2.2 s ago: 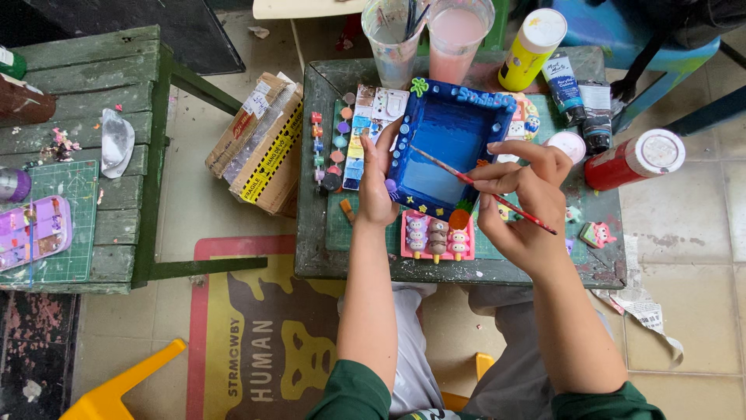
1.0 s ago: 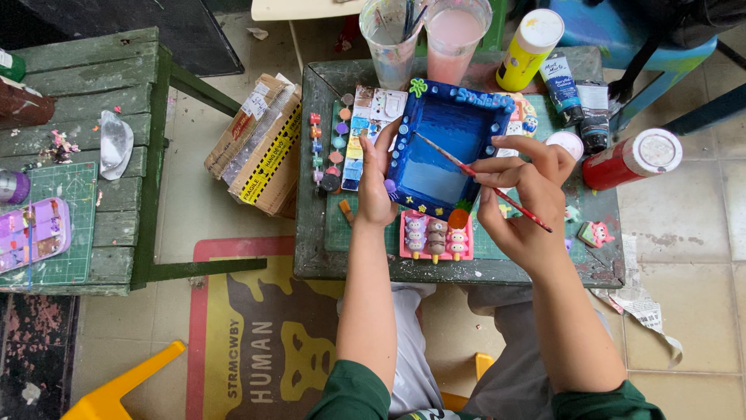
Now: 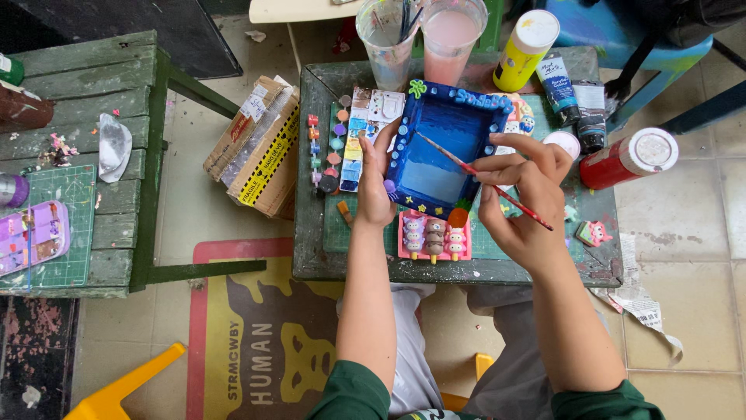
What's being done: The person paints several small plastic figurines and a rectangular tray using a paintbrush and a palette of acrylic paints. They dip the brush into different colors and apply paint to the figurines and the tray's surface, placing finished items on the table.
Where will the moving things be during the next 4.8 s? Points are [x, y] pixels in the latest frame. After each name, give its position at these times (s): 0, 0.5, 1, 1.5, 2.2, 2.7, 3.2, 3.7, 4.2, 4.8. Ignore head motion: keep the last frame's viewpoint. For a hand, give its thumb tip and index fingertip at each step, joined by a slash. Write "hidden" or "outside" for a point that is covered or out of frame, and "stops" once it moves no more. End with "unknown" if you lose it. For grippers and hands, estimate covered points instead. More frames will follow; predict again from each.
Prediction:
thin red paintbrush: [485, 181] [484, 190] [487, 180] [487, 177] [496, 197] [486, 193] [486, 197] [486, 198] [486, 198] [483, 189]
right hand: [486, 185]/[492, 182] [483, 192]/[486, 187] [489, 183]/[495, 180] [491, 182]/[495, 176] [494, 195]/[498, 191] [483, 193]/[487, 190] [481, 198]/[486, 197] [482, 200]/[489, 198] [481, 198]/[487, 197] [482, 192]/[489, 190]

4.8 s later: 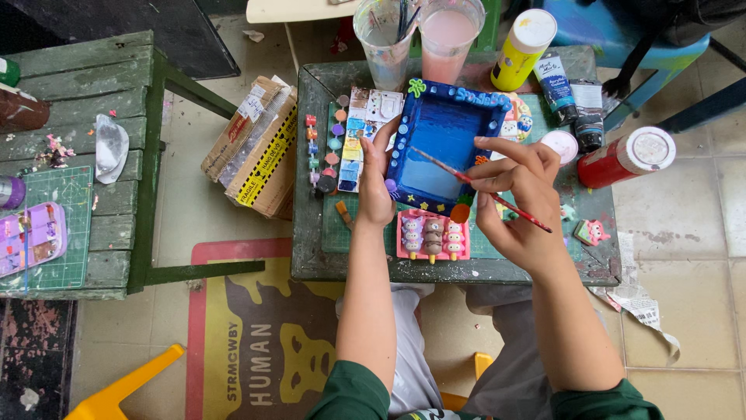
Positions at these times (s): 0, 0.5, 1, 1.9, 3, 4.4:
blue decorated rectangular tray: [445, 148] [446, 148] [449, 148] [437, 135] [446, 131] [445, 127]
thin red paintbrush: [481, 189] [480, 203] [480, 206] [596, 144] [519, 152] [505, 161]
left hand: [360, 139]/[402, 114] [361, 141]/[402, 113] [384, 141]/[402, 115] [394, 137]/[401, 119] [408, 142]/[411, 121] [423, 149]/[412, 124]
right hand: [480, 192]/[487, 190] [480, 207]/[480, 202] [474, 209]/[478, 206] [594, 141]/[594, 142] [521, 158]/[523, 157] [504, 165]/[506, 162]

